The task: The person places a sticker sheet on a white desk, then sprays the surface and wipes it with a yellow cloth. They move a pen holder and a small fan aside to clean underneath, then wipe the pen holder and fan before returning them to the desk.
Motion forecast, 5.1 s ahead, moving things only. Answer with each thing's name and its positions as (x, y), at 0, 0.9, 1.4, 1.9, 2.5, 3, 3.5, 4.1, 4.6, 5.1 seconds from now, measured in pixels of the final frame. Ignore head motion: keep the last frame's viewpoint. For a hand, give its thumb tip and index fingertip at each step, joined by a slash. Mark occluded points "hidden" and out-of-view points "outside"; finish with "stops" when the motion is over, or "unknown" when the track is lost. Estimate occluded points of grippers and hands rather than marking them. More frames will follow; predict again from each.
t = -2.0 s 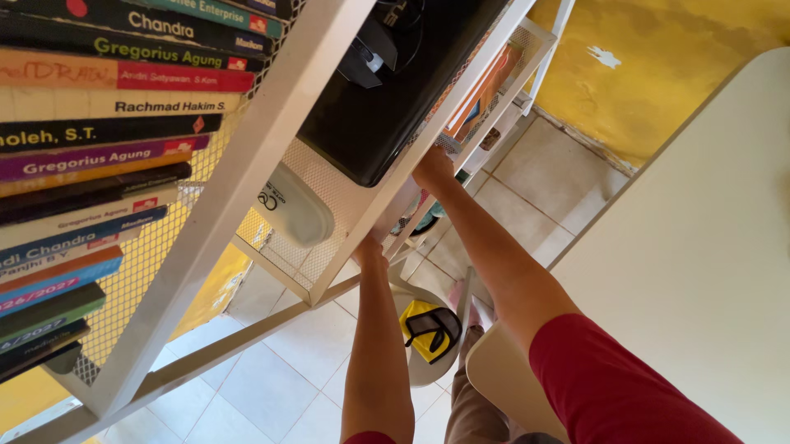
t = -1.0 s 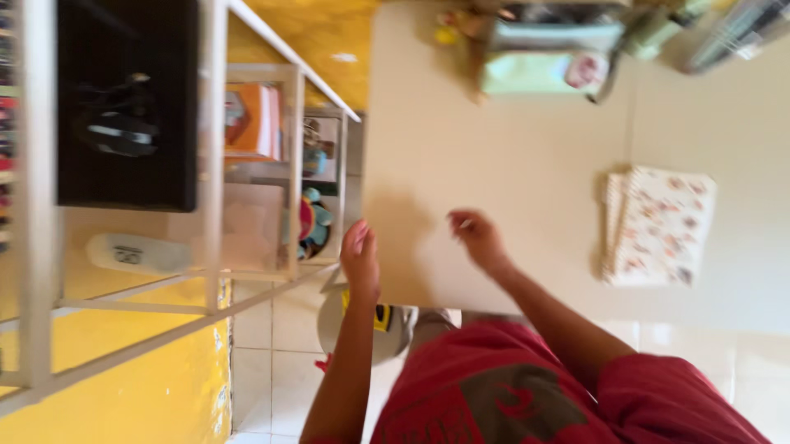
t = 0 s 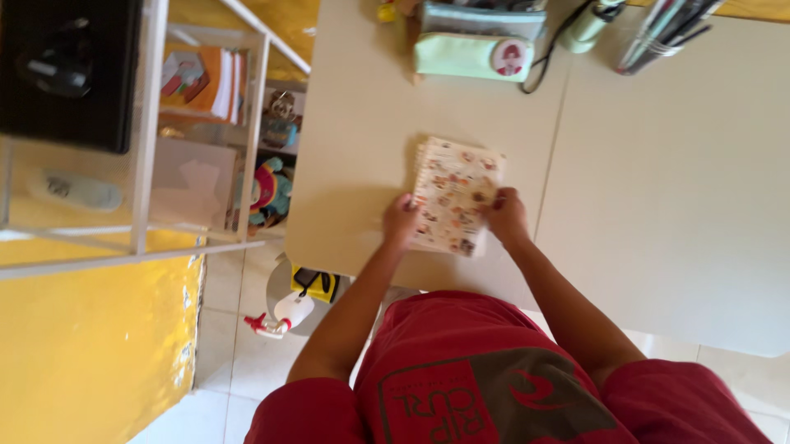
spiral notebook with dense cartoon stickers: (457, 197) (394, 186) (391, 178) (393, 188) (385, 192) (390, 193) (385, 191) (387, 194) (379, 190) (391, 191)
spiral notebook with food stickers: (420, 185) (359, 176) (397, 197) stops
left hand: (421, 207)/(414, 198) (382, 214)/(372, 194) (375, 200)/(359, 184) (401, 216)/(383, 193) (364, 207)/(368, 194) (345, 213)/(352, 204) (365, 209)/(349, 178) (364, 207)/(334, 168) (367, 206)/(332, 170) (373, 206)/(357, 182)
right hand: (481, 208)/(496, 195) (431, 188)/(437, 177) (437, 177)/(434, 167) (432, 185)/(432, 162) (419, 206)/(416, 197) (437, 206)/(449, 186) (399, 230)/(401, 204) (433, 210)/(445, 188) (389, 239)/(387, 208) (445, 182)/(440, 186)

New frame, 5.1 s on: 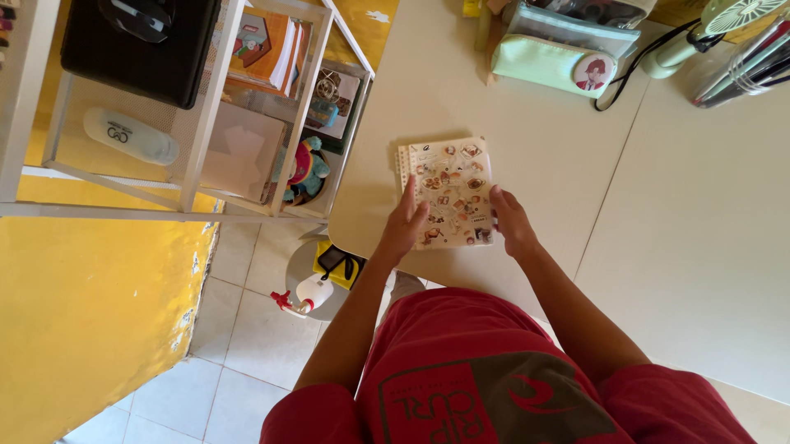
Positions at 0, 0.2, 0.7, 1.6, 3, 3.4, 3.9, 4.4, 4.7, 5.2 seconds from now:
spiral notebook with dense cartoon stickers: (451, 192) (450, 193) (450, 189) (459, 201) (256, 172) (240, 168) (248, 173) (230, 164) (216, 161) (216, 161)
spiral notebook with food stickers: (402, 170) (402, 170) (402, 170) (402, 170) (402, 170) (402, 170) (402, 170) (402, 170) (402, 170) (418, 207)
left hand: (422, 203)/(408, 176) (417, 207)/(407, 190) (417, 200)/(417, 188) (419, 217)/(422, 196) (257, 193)/(253, 197) (249, 191)/(246, 194) (250, 191)/(246, 193) (248, 192)/(241, 192) (278, 196)/(268, 190) (395, 213)/(392, 202)
right hand: (497, 190)/(486, 193) (485, 203)/(484, 195) (493, 188)/(496, 176) (495, 191)/(490, 179) (280, 155)/(278, 145) (279, 156)/(279, 153) (275, 159)/(276, 153) (271, 155)/(265, 140) (326, 163)/(320, 149) (460, 224)/(468, 209)

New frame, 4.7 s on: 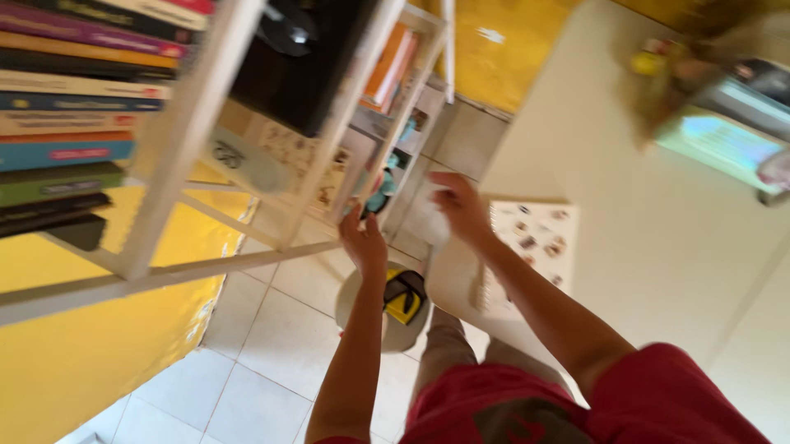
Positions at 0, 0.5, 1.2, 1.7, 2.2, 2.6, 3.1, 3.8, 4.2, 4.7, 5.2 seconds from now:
spiral notebook with food stickers: (533, 249) (524, 255) (594, 297) (589, 281) (608, 287) (605, 281) (513, 230) (324, 175) (323, 175) (335, 181) (337, 178)
left hand: (373, 217)/(362, 208) (497, 257)/(494, 243) (525, 260)/(533, 258) (565, 283)/(546, 254) (556, 271)/(554, 263) (543, 274)/(553, 251) (484, 266)/(484, 254) (325, 205)/(321, 208) (321, 192)/(319, 194) (329, 194)/(326, 195) (329, 193)/(325, 195)
right hand: (437, 194)/(434, 177) (563, 280)/(571, 263) (573, 352)/(565, 313) (657, 297)/(621, 294) (631, 297)/(632, 288) (630, 277)/(626, 263) (571, 253)/(559, 246) (366, 158)/(363, 154) (361, 159)/(362, 149) (365, 162)/(366, 150) (365, 160)/(367, 145)

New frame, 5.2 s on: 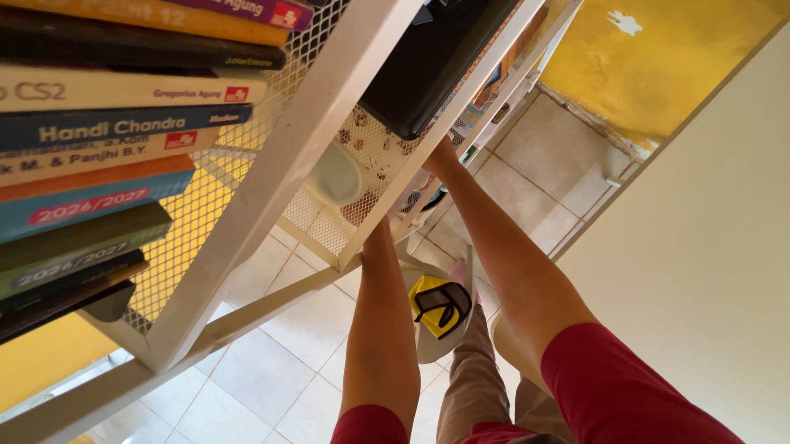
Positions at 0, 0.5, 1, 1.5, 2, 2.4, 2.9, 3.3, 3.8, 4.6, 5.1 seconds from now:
spiral notebook with food stickers: (380, 158) (358, 135) (369, 168) stops
white spray bottle with red nozzle: (394, 349) (394, 349) (394, 349) (394, 349) (394, 349) (393, 361) outside outside outside outside outside
yellow cloth with black trim: (441, 306) (441, 306) (441, 306) (441, 306) (431, 319) (433, 312) (504, 418) outside outside (765, 373) (704, 415)
left hand: (366, 172)/(359, 170) (371, 181)/(357, 177) (457, 293)/(455, 282) (457, 392)/(446, 377) (420, 392)/(368, 384) (402, 352)/(380, 338) (432, 427)/(425, 412) outside outside outside outside
right hand: (415, 143)/(419, 126) (422, 145)/(416, 132) (511, 329)/(504, 316) (473, 370)/(470, 359) (450, 354)/(448, 347) (436, 344)/(428, 329) (523, 405)/(532, 386) outside/(767, 435) outside/(778, 430) (699, 387)/(716, 357) (643, 427)/(653, 398)

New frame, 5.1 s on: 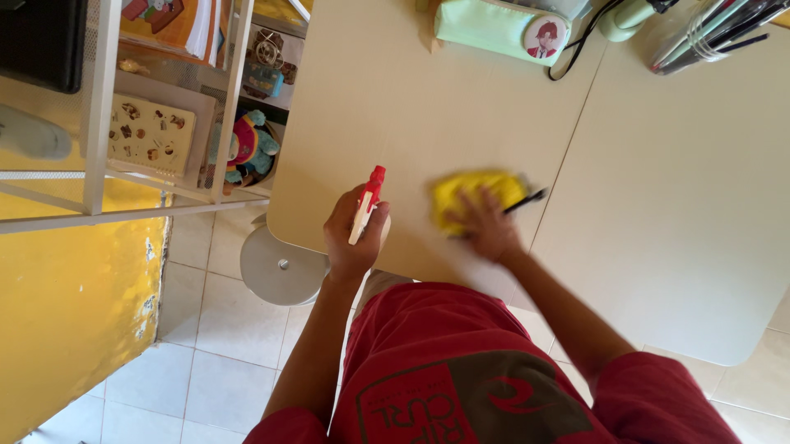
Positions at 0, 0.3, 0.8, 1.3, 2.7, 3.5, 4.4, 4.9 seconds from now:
white spray bottle with red nozzle: (367, 212) (382, 213) (365, 214) (299, 203) (207, 73) (218, 117) (311, 226) (355, 243)
yellow cloth with black trim: (479, 200) (495, 146) (567, 132) (440, 174) (345, 59) outside (411, 130) (523, 119)
left hand: (383, 204)/(372, 186) (391, 200)/(381, 183) (380, 203)/(369, 185) (336, 200)/(325, 182) (315, 166)/(298, 146) (322, 183)/(309, 165) (370, 224)/(357, 208) (389, 231)/(379, 226)
right hand: (454, 235)/(444, 208) (460, 183)/(461, 154) (526, 151)/(531, 128) (429, 211)/(418, 190) (352, 112)/(338, 89) (345, 11)/outside (405, 168)/(396, 146) (487, 140)/(494, 115)

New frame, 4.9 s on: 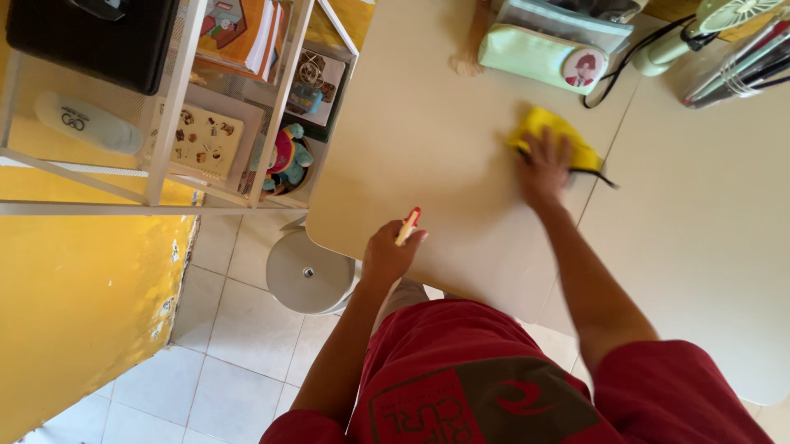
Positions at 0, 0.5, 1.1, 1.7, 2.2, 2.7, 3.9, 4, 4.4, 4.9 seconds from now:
white spray bottle with red nozzle: (406, 231) (364, 221) (340, 224) (316, 226) (346, 206) (411, 214) (571, 256) (576, 258) (583, 255) (599, 267)
yellow cloth with black trim: (555, 141) (505, 195) (471, 222) (375, 201) (514, 162) (591, 194) (609, 269) (672, 227) (572, 252) (690, 195)
left hand: (423, 233)/(412, 229) (382, 212)/(367, 199) (355, 209)/(342, 197) (332, 213)/(319, 198) (366, 200)/(354, 178) (431, 206)/(421, 187) (591, 256)/(580, 233) (596, 260)/(585, 238) (605, 259)/(592, 238) (620, 270)/(606, 249)
right hand: (514, 161)/(523, 139) (485, 223)/(480, 200) (455, 253)/(446, 234) (369, 244)/(357, 225) (472, 187)/(484, 163) (547, 216)/(555, 192) (591, 291)/(587, 266) (632, 247)/(646, 219) (563, 276)/(561, 252) (638, 210)/(659, 185)

